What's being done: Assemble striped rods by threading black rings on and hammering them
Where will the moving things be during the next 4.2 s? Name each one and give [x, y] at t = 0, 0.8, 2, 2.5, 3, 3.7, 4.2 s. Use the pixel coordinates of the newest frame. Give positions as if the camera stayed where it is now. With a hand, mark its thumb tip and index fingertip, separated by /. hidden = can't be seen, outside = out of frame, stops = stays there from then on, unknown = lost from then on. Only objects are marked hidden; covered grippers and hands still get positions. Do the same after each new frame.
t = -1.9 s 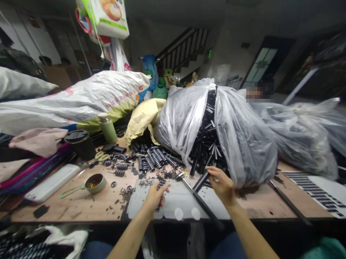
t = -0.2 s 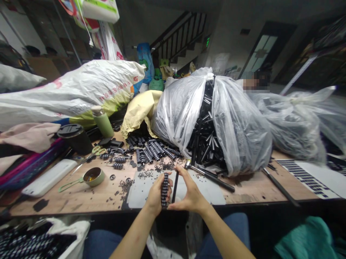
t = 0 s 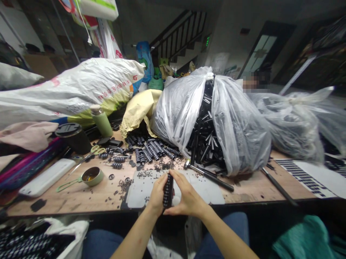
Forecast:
small metal hammer with black grip: [209, 176] [209, 176] [175, 200] [194, 183] [200, 183] stops
black-and-white striped rod: [167, 189] [174, 185] [168, 187] hidden hidden hidden hidden
plain black strip: [171, 191] [176, 183] [170, 185] hidden hidden hidden hidden
black-and-white striped rod: hidden hidden hidden hidden [164, 165] [157, 185] [166, 192]
plain black strip: hidden hidden hidden hidden hidden [190, 182] [170, 191]
right hand: [167, 215]/[170, 171] [180, 193]/[181, 173] [182, 203]/[184, 211] [196, 174]/[197, 173] [186, 167]/[183, 164] [186, 195]/[190, 169] [167, 209]/[171, 171]

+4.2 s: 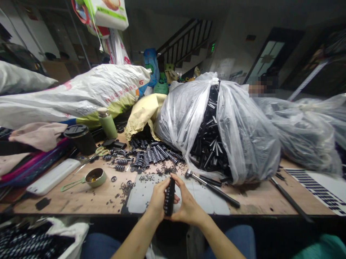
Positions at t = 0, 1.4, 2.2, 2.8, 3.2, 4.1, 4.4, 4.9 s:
small metal hammer with black grip: [212, 189] [208, 187] [179, 218] [198, 195] [195, 192] [210, 203] stops
black-and-white striped rod: [168, 197] [176, 194] [173, 195] hidden hidden hidden hidden hidden
plain black strip: [172, 196] [179, 193] [175, 193] hidden hidden hidden hidden hidden
black-and-white striped rod: hidden hidden hidden hidden hidden [145, 191] [153, 182] [152, 185]
left hand: [171, 178]/[174, 183] [173, 198]/[181, 192] [183, 208]/[183, 190] [157, 160]/[155, 162] [150, 165]/[151, 167] [144, 185]/[147, 185] [154, 184]/[156, 176] [158, 181]/[159, 178]
right hand: [169, 216]/[174, 176] [207, 186]/[208, 187] [183, 214]/[185, 225] [199, 185]/[200, 187] [193, 186]/[194, 188] [179, 163]/[178, 162] [185, 163]/[181, 163] [167, 188]/[165, 189]

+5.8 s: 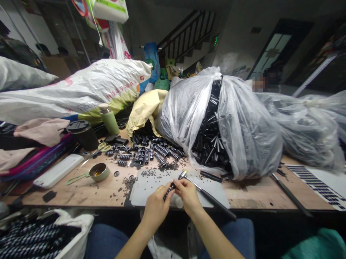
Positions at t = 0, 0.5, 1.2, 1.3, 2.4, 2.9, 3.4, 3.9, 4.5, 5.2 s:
small metal hammer with black grip: [208, 196] [208, 196] [208, 196] [208, 196] [208, 196] [208, 196] [208, 196] [203, 203] [191, 201] [206, 198]
black-and-white striped rod: [169, 191] [167, 182] [173, 182] [172, 190] [173, 192] [175, 195] [178, 188] [176, 187] [175, 188] hidden
plain black strip: [211, 176] [214, 177] [183, 184] [181, 191] [178, 195] [179, 195] [181, 186] [179, 186] [177, 187] hidden
left hand: [172, 192]/[173, 183] [172, 180]/[171, 173] [181, 180]/[180, 179] [176, 176]/[179, 173] [176, 175]/[179, 173] [179, 176]/[181, 176] [174, 195]/[182, 186] [175, 194]/[181, 186] [183, 197]/[184, 190] [156, 149]/[155, 143]
right hand: [175, 180]/[176, 186] [212, 180]/[206, 175] [178, 203]/[183, 167] [176, 214]/[182, 169] [178, 211]/[179, 174] [176, 212]/[177, 174] [189, 195]/[189, 180] [208, 206]/[208, 216] [196, 202]/[197, 212] [206, 151]/[207, 151]

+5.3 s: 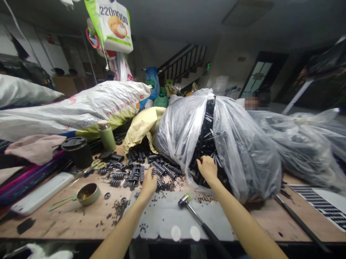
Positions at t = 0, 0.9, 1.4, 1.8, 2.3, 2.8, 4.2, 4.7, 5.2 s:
small metal hammer with black grip: [201, 223] [201, 223] [201, 223] [201, 223] [201, 223] [201, 223] [197, 211] [195, 214] [195, 214]
black-and-white striped rod: hidden [155, 199] [160, 218] [168, 215] [170, 218] [178, 206] outside hidden hidden
plain black strip: hidden [164, 217] [166, 218] [172, 214] [174, 217] [180, 205] [186, 258] hidden hidden
left hand: [155, 175]/[155, 167] [164, 199]/[162, 201] [163, 195]/[169, 191] [171, 194]/[174, 193] [174, 199]/[178, 200] [172, 218]/[180, 204] [170, 195]/[166, 185] [159, 176]/[159, 170] [179, 194]/[175, 195]
right hand: [199, 161]/[201, 161] [164, 229]/[161, 192] [158, 247]/[169, 194] [163, 245]/[174, 192] [170, 242]/[176, 196] [187, 221]/[191, 205] [198, 210]/[202, 218] [197, 174]/[200, 178] [173, 214]/[177, 184]

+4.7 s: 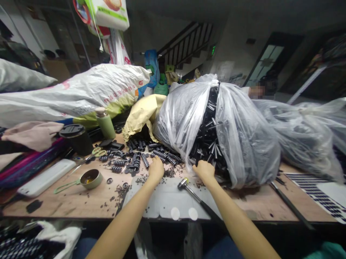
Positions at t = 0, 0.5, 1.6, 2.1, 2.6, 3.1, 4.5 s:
small metal hammer with black grip: [201, 202] [201, 202] [201, 202] [201, 202] [201, 202] [211, 207] [182, 196]
black-and-white striped rod: hidden [167, 179] [152, 185] [162, 207] [168, 207] [176, 197] [174, 196]
plain black strip: hidden [176, 184] [183, 205] [171, 212] [171, 206] [178, 195] [176, 196]
left hand: [159, 164]/[159, 158] [179, 181]/[174, 182] [155, 185]/[155, 177] [162, 184]/[170, 185] [171, 184]/[176, 190] [172, 205]/[179, 195] [175, 201]/[180, 197]
right hand: [197, 163]/[199, 166] [172, 199]/[176, 171] [180, 210]/[187, 186] [169, 231]/[173, 186] [169, 227]/[171, 185] [193, 203]/[196, 193] [183, 197]/[183, 207]

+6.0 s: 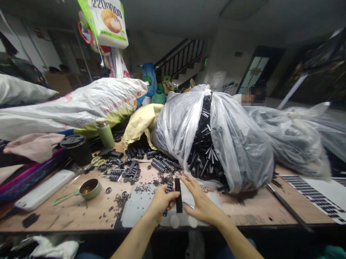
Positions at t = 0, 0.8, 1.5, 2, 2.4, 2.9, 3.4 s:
small metal hammer with black grip: hidden [204, 204] [204, 204] [204, 204] [194, 216] [172, 221] [197, 204]
black-and-white striped rod: [169, 191] [165, 207] [167, 209] [170, 200] [167, 203] [166, 203] [169, 246]
plain black strip: [178, 195] [170, 207] [169, 208] [173, 198] [169, 201] [168, 201] [169, 244]
left hand: [181, 191]/[176, 193] [166, 187]/[171, 192] [170, 192]/[174, 195] [165, 206]/[173, 198] [180, 219]/[177, 199] [176, 214]/[176, 196] [134, 173]/[135, 172]
right hand: [184, 202]/[179, 178] [164, 240]/[169, 185] [165, 229]/[170, 190] [204, 205]/[206, 210] [197, 220]/[197, 231] [178, 225]/[181, 235] [198, 207]/[203, 214]

